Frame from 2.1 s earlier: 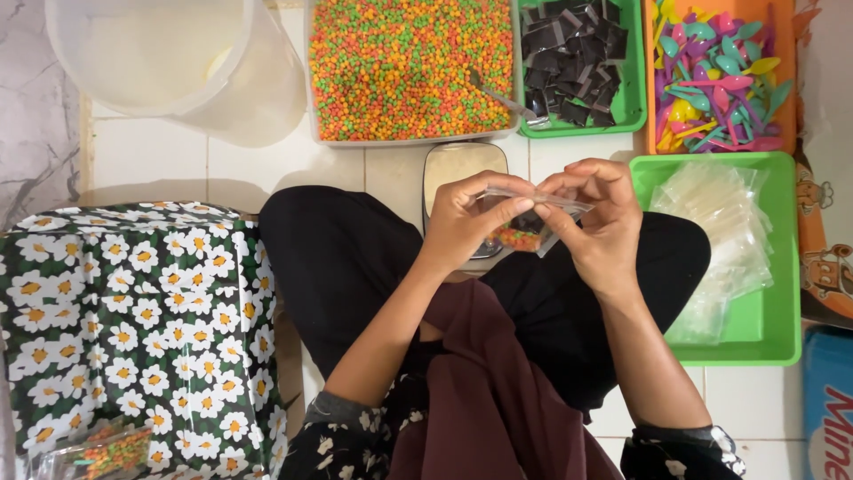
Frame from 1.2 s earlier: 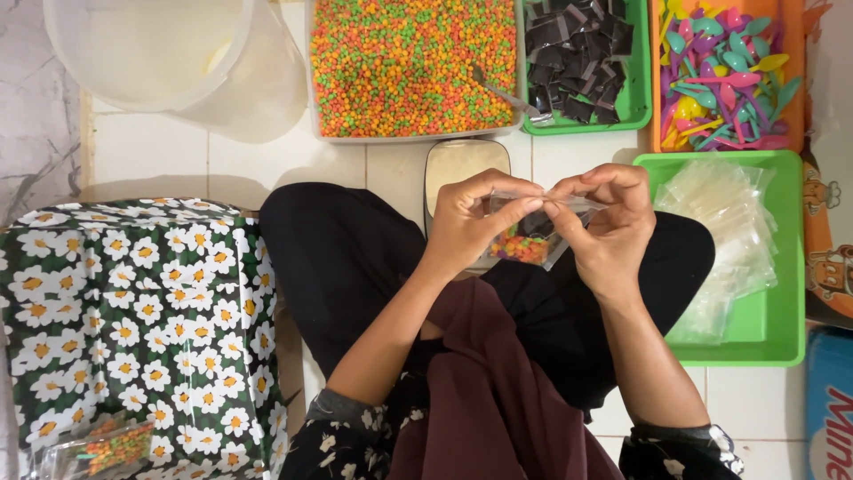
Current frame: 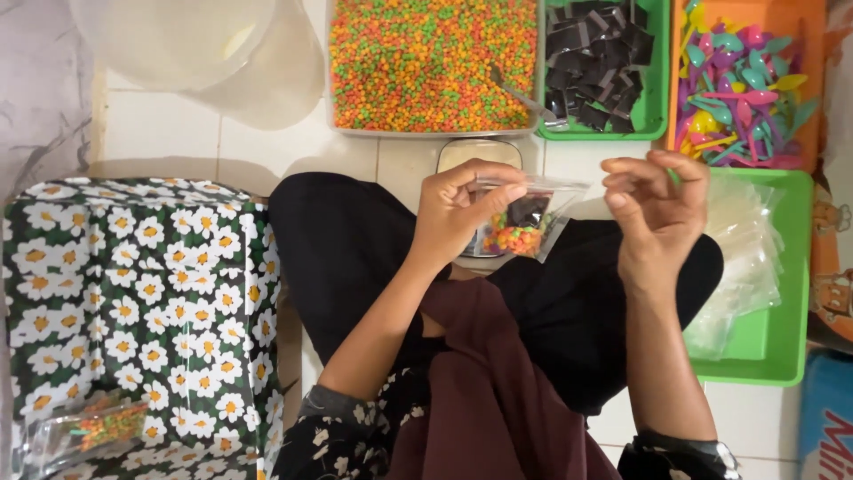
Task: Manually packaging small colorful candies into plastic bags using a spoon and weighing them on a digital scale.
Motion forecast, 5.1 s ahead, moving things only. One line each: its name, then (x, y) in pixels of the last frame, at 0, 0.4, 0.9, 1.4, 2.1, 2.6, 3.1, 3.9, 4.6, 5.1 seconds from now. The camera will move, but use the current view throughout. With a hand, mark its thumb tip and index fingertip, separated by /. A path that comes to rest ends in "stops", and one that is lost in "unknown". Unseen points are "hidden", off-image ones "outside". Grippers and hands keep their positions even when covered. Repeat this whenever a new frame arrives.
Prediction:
clear bag filled with colorful candies and a dark sachet: (524, 219) (527, 234) (524, 220) (527, 216) (524, 222) (523, 248) (517, 241) (522, 235) (518, 234) (525, 242)
left hand: (518, 195)/(520, 180) (529, 209)/(530, 191) (519, 196)/(537, 170) (524, 194)/(541, 163) (514, 207)/(537, 162) (534, 309)/(566, 179) (507, 276)/(561, 198) (530, 296)/(556, 217) (533, 254)/(558, 208) (533, 229)/(556, 215)
right hand: (604, 198)/(653, 162) (558, 209)/(588, 195) (560, 206)/(577, 197) (558, 205)/(565, 187) (555, 209)/(562, 197) (530, 225)/(540, 199) (539, 230)/(541, 211) (542, 253)/(534, 221) (545, 244)/(536, 227) (544, 250)/(542, 232)

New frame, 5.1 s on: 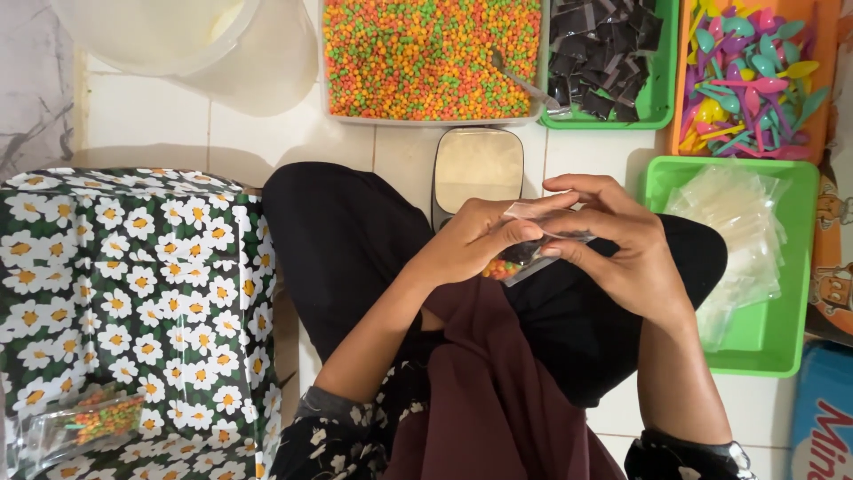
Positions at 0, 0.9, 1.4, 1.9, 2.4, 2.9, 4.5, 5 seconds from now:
clear bag filled with colorful candies and a dark sachet: (525, 243) (535, 234) (534, 229) (533, 236) (535, 224) (534, 232) (126, 390) outside
left hand: (534, 231)/(558, 215) (542, 216)/(544, 197) (544, 223)/(541, 203) (541, 225)/(541, 200) (535, 211)/(530, 171) (541, 211)/(535, 161) (98, 411)/(58, 407) outside
right hand: (545, 251)/(543, 233) (560, 217)/(594, 197) (549, 214)/(583, 197) (545, 221)/(582, 204) (542, 218)/(585, 192) (546, 214)/(584, 191) unknown

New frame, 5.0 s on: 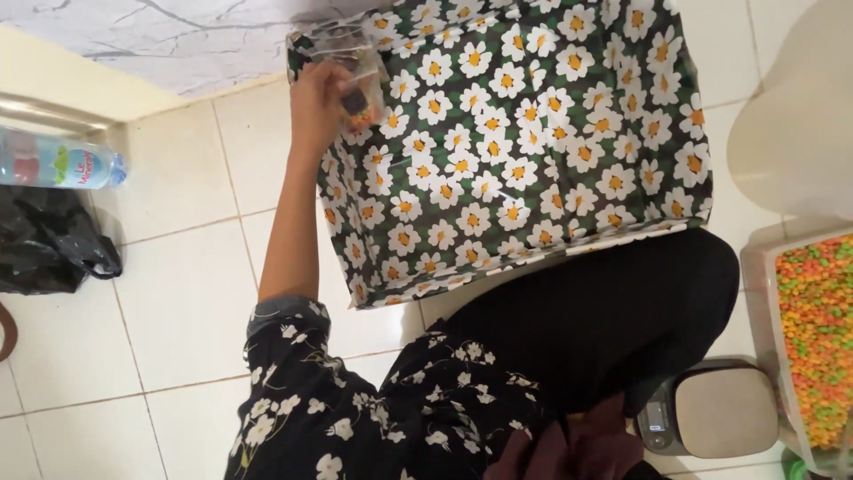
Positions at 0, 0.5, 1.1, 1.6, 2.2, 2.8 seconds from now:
clear bag filled with colorful candies and a dark sachet: (357, 93) (389, 55) hidden hidden hidden hidden
left hand: (338, 88)/(346, 79) (432, 70)/(435, 26) (792, 318)/(832, 304) (749, 276)/(768, 261) (754, 250)/(766, 233) outside

